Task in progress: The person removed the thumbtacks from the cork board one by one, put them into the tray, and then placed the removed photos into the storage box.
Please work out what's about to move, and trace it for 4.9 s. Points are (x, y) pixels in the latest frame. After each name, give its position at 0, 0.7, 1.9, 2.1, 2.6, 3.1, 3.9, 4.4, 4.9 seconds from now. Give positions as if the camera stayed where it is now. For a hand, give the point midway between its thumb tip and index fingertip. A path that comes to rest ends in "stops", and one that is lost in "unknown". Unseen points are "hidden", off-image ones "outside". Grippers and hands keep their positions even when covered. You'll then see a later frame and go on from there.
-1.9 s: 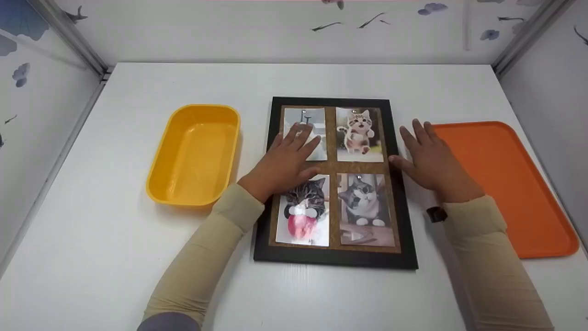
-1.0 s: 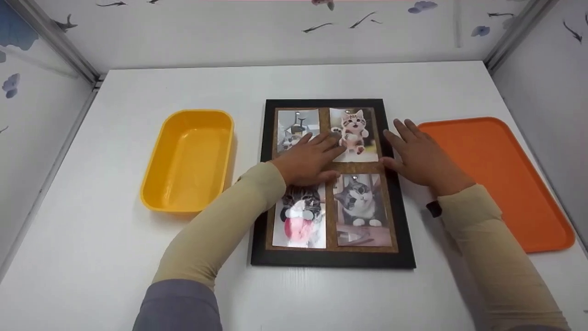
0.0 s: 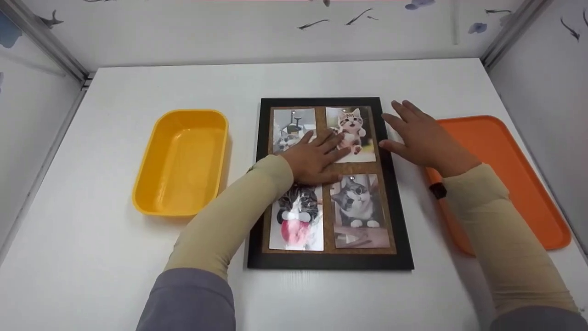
right hand: (386, 132) (378, 127) (358, 117) (358, 111) (357, 109) (353, 110) stops

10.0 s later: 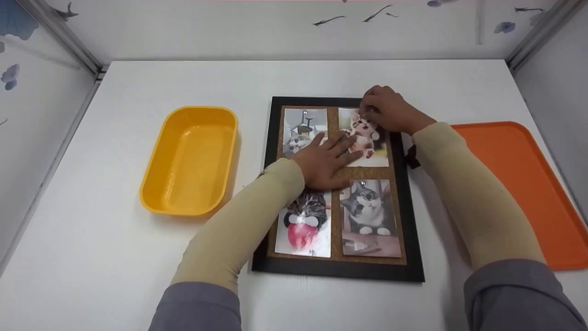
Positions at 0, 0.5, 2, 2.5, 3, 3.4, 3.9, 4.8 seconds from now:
silver thumbtack: (361, 110) (364, 113) (415, 129) (438, 140) (458, 153) (464, 162) (461, 169) (459, 170)
right hand: (367, 117) (371, 120) (420, 135) (442, 146) (461, 159) (466, 167) (466, 172) (463, 175)

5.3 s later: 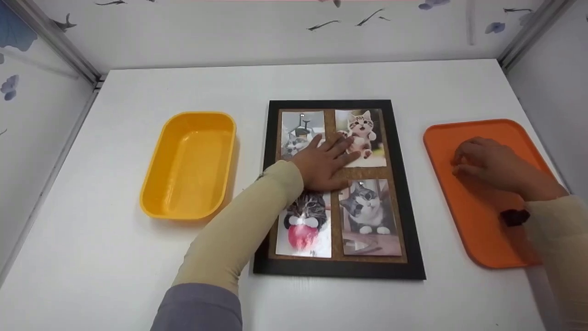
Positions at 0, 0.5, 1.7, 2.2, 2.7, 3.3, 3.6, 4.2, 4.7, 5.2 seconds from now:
right hand: (458, 169) (447, 157) (415, 146) (405, 144) (395, 143) (387, 135) (387, 133) (384, 132) (378, 129) (359, 123)

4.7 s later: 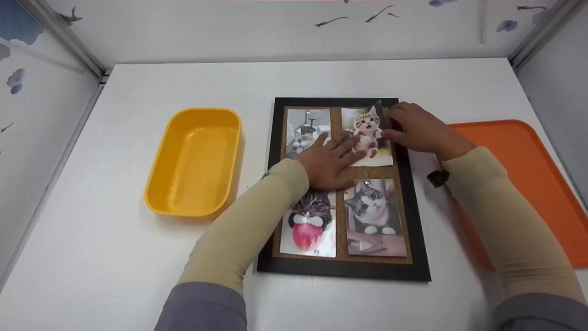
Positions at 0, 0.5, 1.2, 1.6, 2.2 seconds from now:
right hand: (385, 128) (366, 122) (378, 120) stops

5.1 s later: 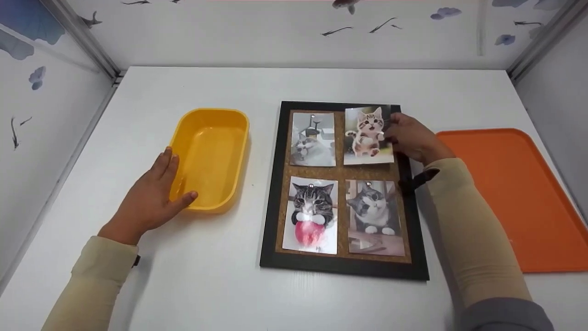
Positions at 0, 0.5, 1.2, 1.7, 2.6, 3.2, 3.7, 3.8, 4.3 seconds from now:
photo of orange kitten with raised paws: (369, 135) (369, 135) (368, 135) (371, 133) (370, 130) (357, 126) (342, 126) (338, 126) (319, 130)
right hand: (386, 129) (386, 129) (385, 129) (389, 127) (391, 123) (379, 120) (363, 118) (359, 118) (342, 122)

